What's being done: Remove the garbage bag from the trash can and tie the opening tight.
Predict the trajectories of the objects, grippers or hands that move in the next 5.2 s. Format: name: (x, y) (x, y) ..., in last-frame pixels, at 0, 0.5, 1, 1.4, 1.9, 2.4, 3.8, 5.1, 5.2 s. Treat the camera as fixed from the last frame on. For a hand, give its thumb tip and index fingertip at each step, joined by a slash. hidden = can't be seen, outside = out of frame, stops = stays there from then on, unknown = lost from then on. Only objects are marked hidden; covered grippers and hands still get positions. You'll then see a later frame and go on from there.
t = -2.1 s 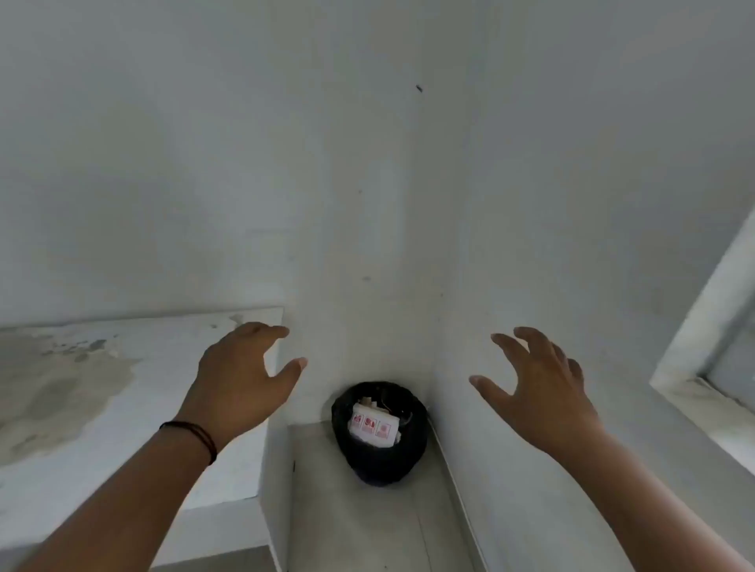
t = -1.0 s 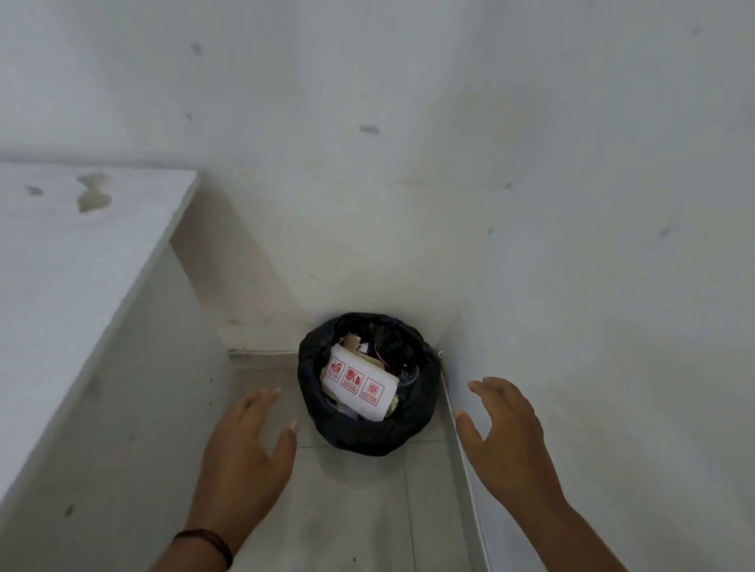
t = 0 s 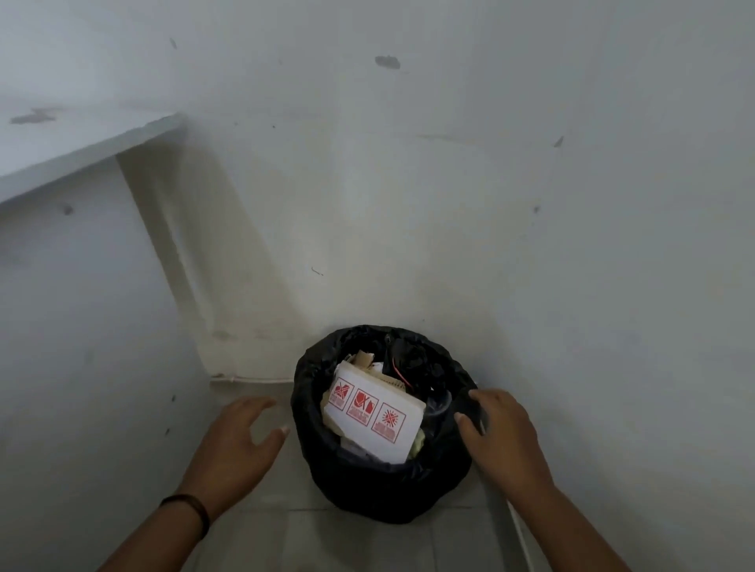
black garbage bag with red drawstring: (385, 422) (384, 413) (387, 426) (375, 447) (372, 478) (364, 467) (357, 460) (381, 475) (381, 471)
blue plastic trash can: (385, 448) (386, 447) (390, 464) (377, 484) (374, 509) hidden hidden hidden hidden
left hand: (287, 425)/(277, 395) (318, 360)/(314, 344) (318, 368)/(320, 350) (302, 389)/(303, 371) (290, 417)/(281, 403) (313, 415)/(318, 417) (296, 415)/(303, 418) (288, 427)/(300, 398) (288, 429)/(299, 399)
right hand: (457, 414)/(466, 392) (446, 365)/(449, 352) (458, 376)/(458, 362) (456, 398)/(455, 384) (453, 429)/(457, 417) (358, 370)/(352, 357) (351, 363)/(348, 368) (447, 391)/(448, 396) (438, 377)/(437, 385)

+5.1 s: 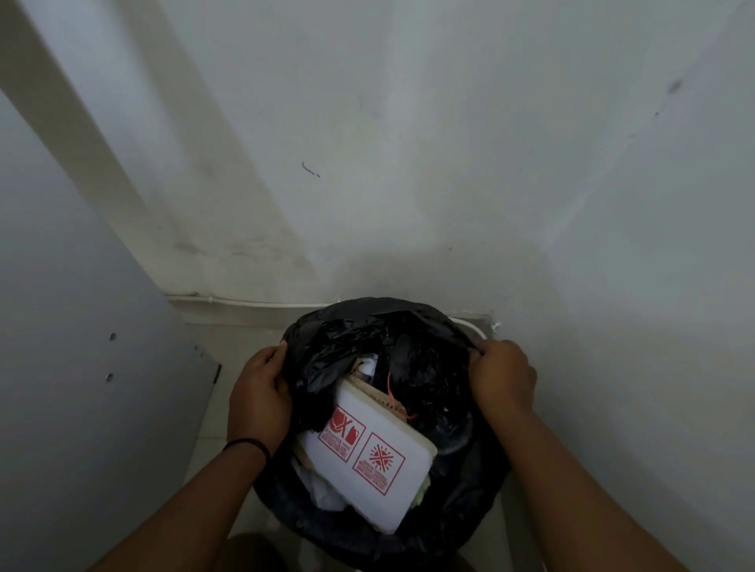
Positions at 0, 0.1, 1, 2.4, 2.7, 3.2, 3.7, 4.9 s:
black garbage bag with red drawstring: (383, 430) (385, 428) (388, 445) (371, 434) (364, 450) (370, 448) (384, 442) (397, 451)
left hand: (270, 378)/(286, 342) (271, 380)/(285, 342) (265, 436)/(270, 463) (258, 443)/(259, 442) (274, 508)/(266, 457) (312, 501)/(319, 452) (369, 512)/(383, 479) (427, 483)/(403, 491)
right hand: (477, 347)/(477, 351) (470, 332)/(467, 340) (294, 512)/(320, 506) outside/(322, 553) (319, 466)/(321, 466) (375, 504)/(376, 500) (438, 510)/(435, 496) (514, 423)/(506, 428)

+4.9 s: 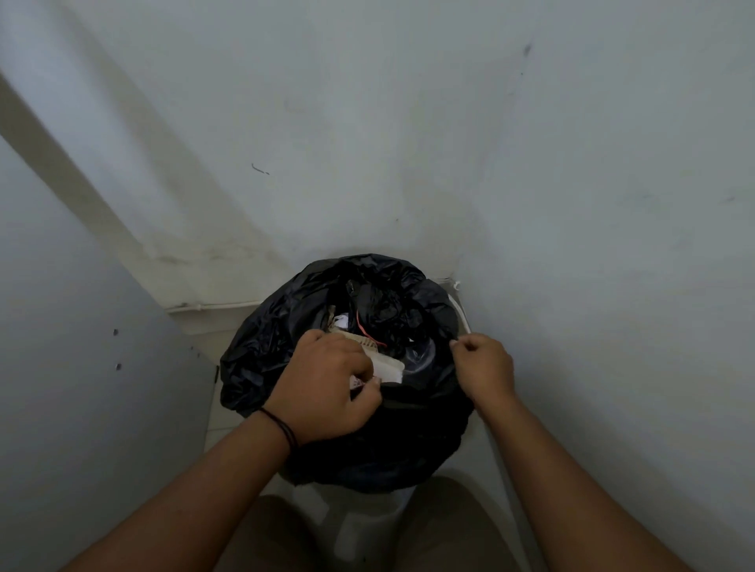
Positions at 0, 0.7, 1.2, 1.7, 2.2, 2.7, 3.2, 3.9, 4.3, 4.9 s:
black garbage bag with red drawstring: (360, 372) (373, 364) (371, 345) (371, 352) (368, 334) (345, 346) (336, 338) (363, 345) (353, 331) (345, 339)
left hand: (376, 375)/(362, 390) (391, 271)/(394, 270) (389, 261)/(390, 266) (381, 274)/(380, 254) (366, 229)/(374, 229) (337, 254)/(329, 265) (322, 201)/(336, 187) (257, 333)/(253, 349) (261, 298)/(267, 297) (252, 342)/(257, 349)
right hand: (455, 339)/(453, 346) (447, 327)/(447, 334) (450, 255)/(440, 271) (442, 282)/(449, 284) (435, 261)/(439, 252) (451, 249)/(453, 256) (345, 228)/(357, 208) (426, 237)/(419, 240) (349, 223)/(357, 198) (301, 238)/(292, 241)

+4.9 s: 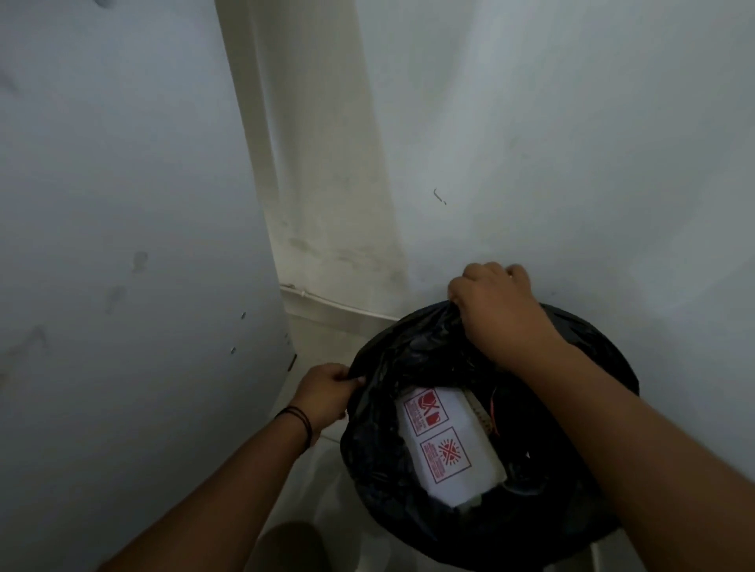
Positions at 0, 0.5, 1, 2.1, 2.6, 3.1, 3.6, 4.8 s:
black garbage bag with red drawstring: (478, 434) (456, 451) (487, 481) (515, 458) (521, 446) (527, 449) (549, 437) (563, 389)
left hand: (365, 380)/(366, 389) (369, 327)/(379, 333) (402, 321)/(419, 317) (484, 434)/(473, 435) (517, 469)/(478, 462) (679, 402)/(647, 376) (617, 384)/(644, 352) (502, 184)/(491, 179)
right hand: (471, 299)/(455, 294) (403, 331)/(396, 328) (451, 312)/(420, 296) (624, 520)/(604, 522) (624, 551)/(607, 522) (740, 475)/(713, 461) outside outside

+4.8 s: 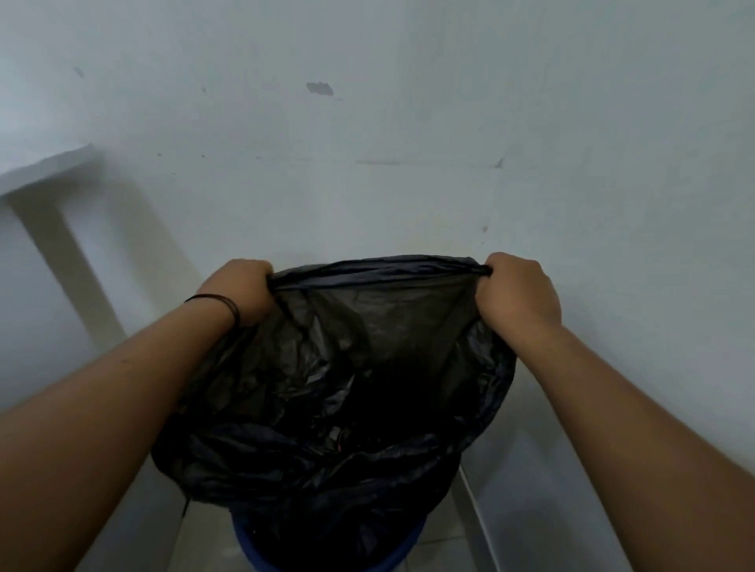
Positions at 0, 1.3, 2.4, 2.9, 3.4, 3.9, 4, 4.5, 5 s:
black garbage bag with red drawstring: (340, 407) (308, 402) (259, 395) (264, 398) (276, 398) (269, 402) (266, 403) (270, 404) (278, 405)
left hand: (269, 292)/(266, 290) (103, 266)/(126, 271) (46, 185)/(19, 158) (301, 329)/(295, 217) (331, 282)/(317, 276) (295, 269)/(299, 274) (301, 272)/(314, 275) (300, 256)/(325, 243) (353, 284)/(360, 216)
right hand: (497, 277)/(491, 290) (348, 230)/(344, 191) (320, 364)/(317, 361) (314, 287)/(295, 255) (350, 298)/(369, 290) (464, 298)/(475, 309) (488, 268)/(490, 286) (479, 347)/(496, 342) (514, 272)/(520, 291)

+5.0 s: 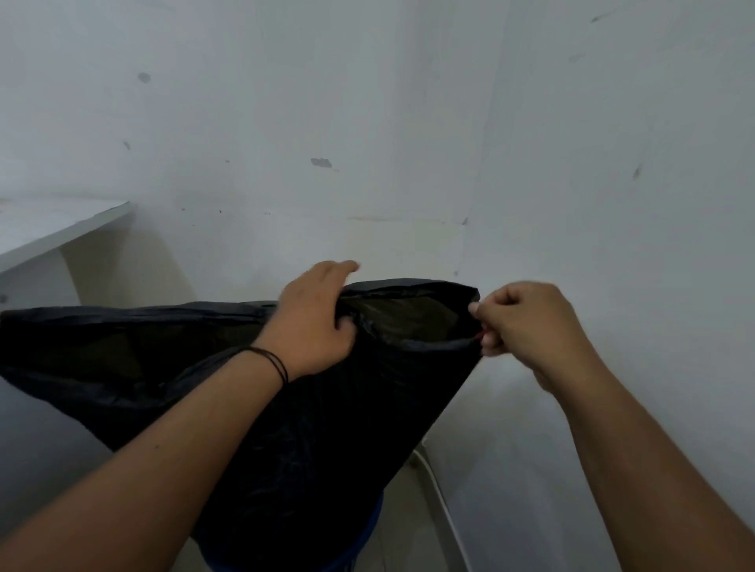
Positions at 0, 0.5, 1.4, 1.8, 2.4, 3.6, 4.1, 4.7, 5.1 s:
black garbage bag with red drawstring: (289, 413) (269, 392) (296, 426) (293, 415) (281, 413) (283, 388) (283, 380) (286, 370) (284, 372)
left hand: (351, 315)/(356, 262) (418, 294)/(411, 306) (366, 293)/(357, 308) (268, 350)/(271, 316) (182, 297)/(197, 312) (153, 278)/(132, 280) (182, 171)/(162, 180) (295, 96)/(265, 91) (290, 227)/(293, 247)
right hand: (473, 305)/(477, 319) (506, 181)/(501, 171) (374, 253)/(355, 264) (381, 234)/(360, 242) (373, 232)/(354, 243) (406, 224)/(388, 236) (364, 224)/(346, 235) (293, 187)/(287, 202) (295, 181)/(292, 202)

